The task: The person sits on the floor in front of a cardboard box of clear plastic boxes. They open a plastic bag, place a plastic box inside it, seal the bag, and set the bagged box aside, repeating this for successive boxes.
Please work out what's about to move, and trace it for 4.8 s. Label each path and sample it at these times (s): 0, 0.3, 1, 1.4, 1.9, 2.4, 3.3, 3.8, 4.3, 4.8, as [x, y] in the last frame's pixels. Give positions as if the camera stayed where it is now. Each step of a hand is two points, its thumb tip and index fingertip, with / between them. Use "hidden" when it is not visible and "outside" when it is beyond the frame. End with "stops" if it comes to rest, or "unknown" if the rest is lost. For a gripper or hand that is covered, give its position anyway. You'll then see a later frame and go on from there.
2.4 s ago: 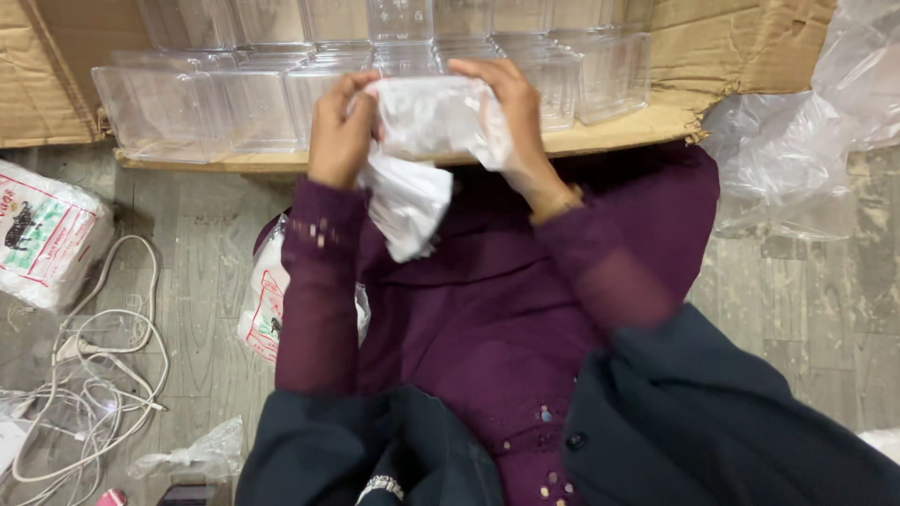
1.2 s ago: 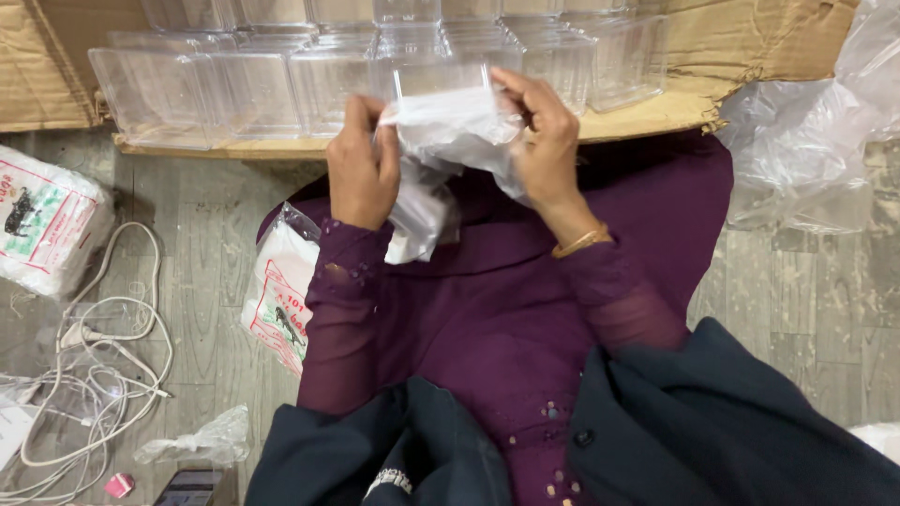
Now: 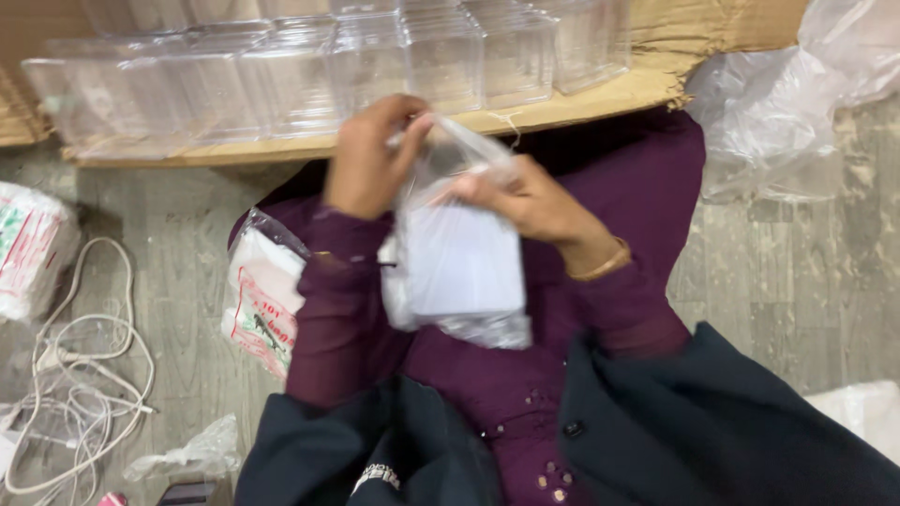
bunch of thin plastic bags: [398, 281] [159, 201] [282, 213] [257, 214] [316, 217] [248, 202] [278, 208] [195, 195] [156, 203] [345, 156]
clear plastic box: [461, 260] [827, 117] hidden hidden hidden hidden hidden hidden hidden hidden
thin clear plastic bag: [461, 239] [824, 114] hidden hidden hidden hidden hidden hidden hidden hidden
clear plastic box: [84, 105] [84, 105] [84, 105] [84, 105] [84, 105] [105, 73] [115, 83] [120, 82] [120, 72] [493, 83]
left hand: [411, 123]/[405, 108] [61, 132]/[53, 132] [282, 126]/[266, 129] [348, 124]/[314, 85] [330, 120]/[300, 92] [203, 116]/[123, 55] [289, 115]/[243, 48] [128, 104]/[48, 44] [116, 106]/[60, 48] [477, 91]/[466, 25]
right hand: [490, 183]/[466, 178] [892, 147]/[867, 125] [606, 28]/outside [604, 20]/outside [518, 44]/[524, 7] [592, 47]/[602, 1] [594, 36]/outside [552, 73]/[570, 13] [603, 23]/[593, 16] [573, 73]/[569, 22]

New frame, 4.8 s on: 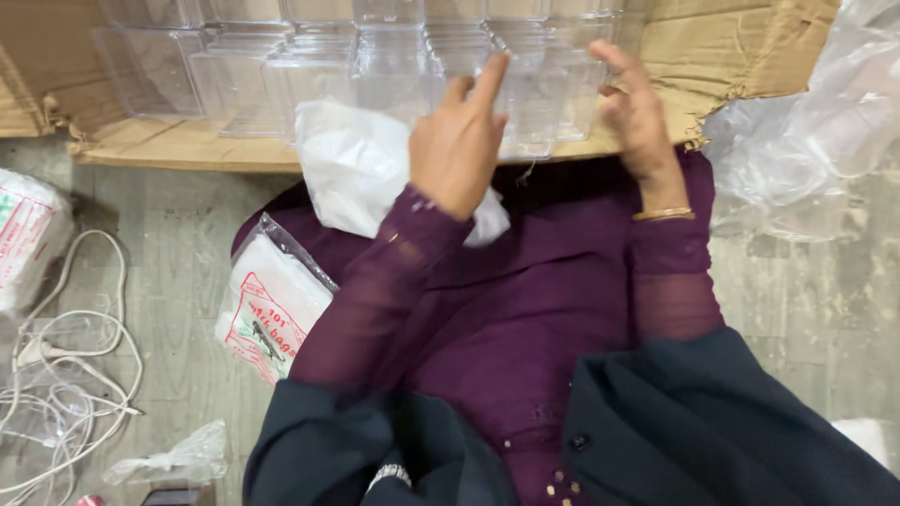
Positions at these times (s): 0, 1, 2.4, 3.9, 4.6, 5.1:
bunch of thin plastic bags: [363, 171] [175, 183] [216, 181] [425, 249] [446, 253] [435, 282]
left hand: [501, 116]/[497, 52] [274, 105]/[276, 61] [144, 86]/[107, 24] [399, 150]/[398, 134] [451, 185]/[449, 175] [444, 165]/[446, 187]
right hand: [595, 104]/[593, 52] [399, 14]/outside [622, 70]/[622, 51] [429, 240]/[429, 210] [488, 200]/[480, 196] [544, 202]/[537, 235]

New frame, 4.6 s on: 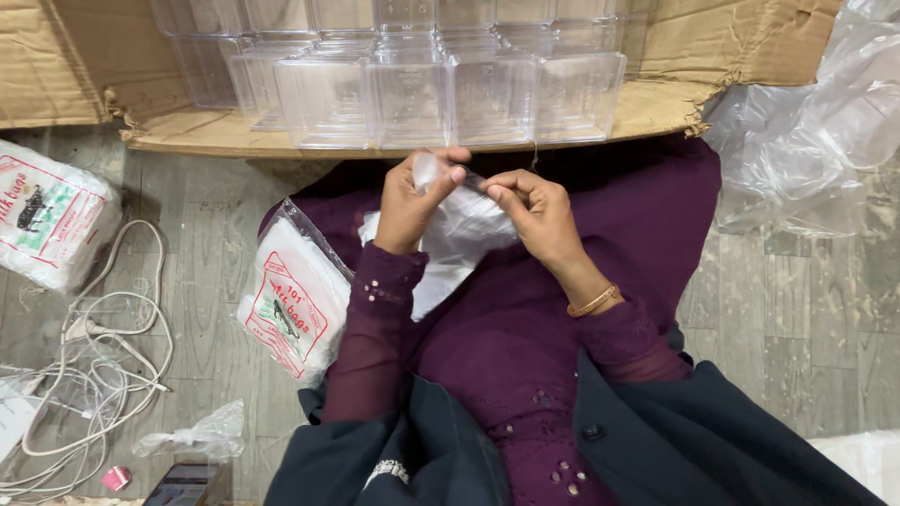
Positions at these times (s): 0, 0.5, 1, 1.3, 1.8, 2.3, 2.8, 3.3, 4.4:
bunch of thin plastic bags: [453, 239] [441, 266] [419, 177] [496, 218] [486, 231] [535, 262] [544, 249] [524, 269] [460, 217]
clear plastic box: [579, 96] [579, 96] [581, 81] [597, 126] [591, 200] [833, 141] hidden hidden hidden
thin clear plastic bag: hidden [482, 218] [566, 128] [590, 143] [593, 211] [829, 144] hidden hidden hidden
clear plastic box: hidden hidden hidden hidden [563, 90] [563, 90] [563, 90] [563, 90] [525, 155]
thin clear plastic bag: hidden hidden hidden hidden hidden hidden hidden [551, 224] [529, 175]
left hand: [458, 173]/[457, 165] [451, 153]/[453, 176] [517, 89]/[541, 45] [542, 106]/[551, 81] [561, 128]/[558, 124] [572, 197]/[577, 184] [565, 166]/[577, 164] [540, 161]/[546, 181] [483, 118]/[477, 116]
right hand: [494, 188]/[486, 185] [546, 187]/[539, 220] [629, 73]/[608, 32] [652, 105]/[651, 90] [630, 158]/[592, 158] [898, 175]/[871, 143] [583, 196]/[591, 167] [591, 158]/[577, 170] [578, 120]/[568, 114]

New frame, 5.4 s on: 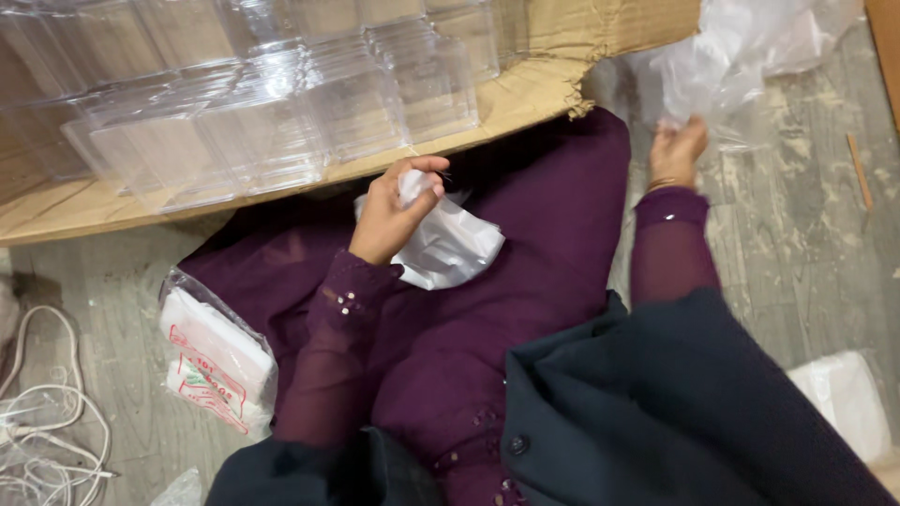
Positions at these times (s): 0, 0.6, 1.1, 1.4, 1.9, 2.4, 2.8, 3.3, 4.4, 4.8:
bunch of thin plastic bags: [447, 239] [430, 245] [403, 288] [394, 286] [304, 280] [324, 287] [371, 305] [413, 265] [412, 270] [341, 272]
clear plastic box: hidden [350, 114] [350, 114] [350, 114] [350, 114] [324, 136] [363, 188] [651, 138] [694, 152] [694, 152]
thin clear plastic bag: hidden hidden hidden [403, 253] [349, 210] [336, 201] [376, 215] [644, 138] [694, 155] [694, 155]
left hand: [436, 188]/[440, 168] [416, 178]/[427, 166] [391, 191]/[402, 196] [365, 192]/[383, 194] [267, 146]/[257, 147] [263, 159]/[268, 131] [307, 177]/[314, 173] [384, 181]/[397, 159] [385, 194]/[382, 199] [246, 203]/[264, 219]
right hand: [711, 89]/[702, 89] [442, 193]/[443, 178] [423, 173]/[423, 168] [408, 179]/[409, 178] [358, 118]/[348, 116] [382, 122]/[358, 99] [385, 143]/[371, 156] [711, 153]/[685, 123] [425, 192]/[415, 185] [407, 166]/[409, 209]

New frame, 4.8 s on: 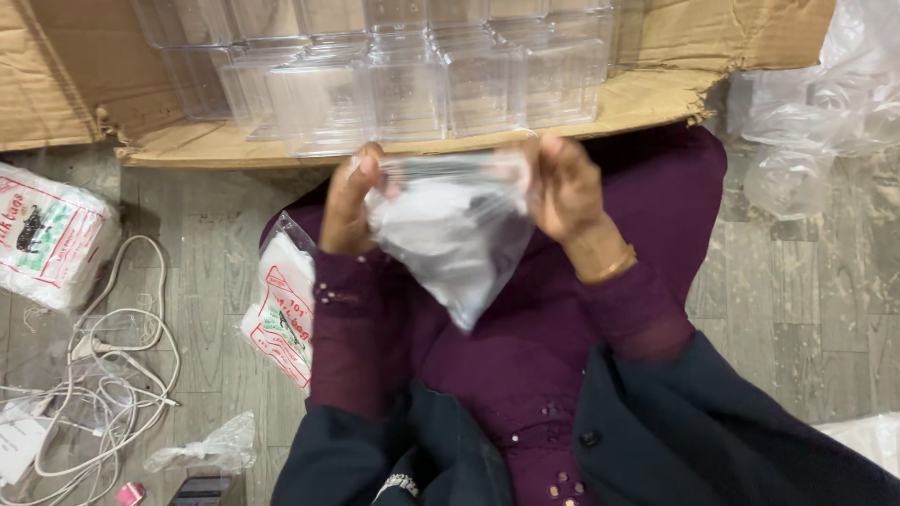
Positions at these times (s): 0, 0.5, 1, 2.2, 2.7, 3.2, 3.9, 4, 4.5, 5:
bunch of thin plastic bags: [443, 239] [363, 214] [430, 245] [540, 244] [528, 284] [477, 206] [498, 250] [504, 258] [553, 257] [555, 234]
clear plastic box: [321, 110] [332, 104] [452, 167] hidden hidden hidden hidden hidden hidden hidden
thin clear plastic bag: [461, 225] [354, 148] [454, 200] hidden hidden hidden hidden hidden hidden hidden
clear plastic box: hidden hidden [560, 83] [560, 83] [560, 83] [558, 71] [567, 151] [571, 169] [772, 153] hidden
thin clear plastic bag: hidden hidden hidden hidden [550, 230] [550, 129] [567, 195] [567, 202] [767, 153] hidden
left hand: [375, 159]/[383, 177] [288, 113]/[284, 112] [407, 139]/[409, 140] [533, 158]/[552, 166] [535, 164]/[537, 178] [504, 76]/[506, 50] [522, 112]/[518, 112] [534, 110]/[526, 119] [571, 184]/[574, 171] [547, 141]/[567, 160]
right hand: [540, 143]/[530, 184] [399, 92]/[368, 71] [496, 115]/[490, 115] [619, 178]/[626, 153] [583, 172]/[577, 178] [602, 43]/[589, 27] [611, 125]/[598, 121] [623, 130]/[590, 128] [839, 161]/[820, 150] [675, 144]/[665, 126]

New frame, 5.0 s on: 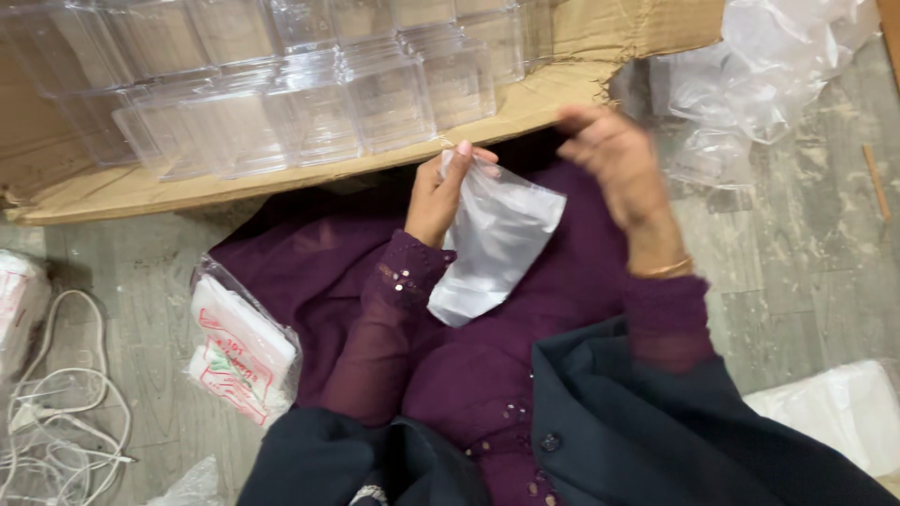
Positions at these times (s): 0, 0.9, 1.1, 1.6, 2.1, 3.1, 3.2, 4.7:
bunch of thin plastic bags: [489, 239] [449, 252] [405, 239] [394, 197] [415, 261] [471, 258] [469, 256] [339, 220]
clear plastic box: [390, 107] [390, 107] [390, 107] [393, 98] [448, 176] [819, 32] hidden hidden
thin clear plastic bag: hidden [457, 230] [458, 208] [407, 144] [453, 193] [816, 32] hidden hidden
left hand: [466, 148]/[492, 164] [383, 154]/[404, 179] [396, 140]/[386, 151] [349, 94]/[348, 72] [393, 145]/[392, 138] [478, 190]/[486, 172] [473, 183]/[478, 170] [271, 115]/[266, 80]
right hand: [590, 137]/[579, 119] [491, 195]/[487, 210] [538, 110]/[520, 125] [444, 62]/[418, 46] [485, 128]/[483, 119] [881, 23]/[860, 5] [813, 8]/[807, 3] [366, 83]/[337, 64]

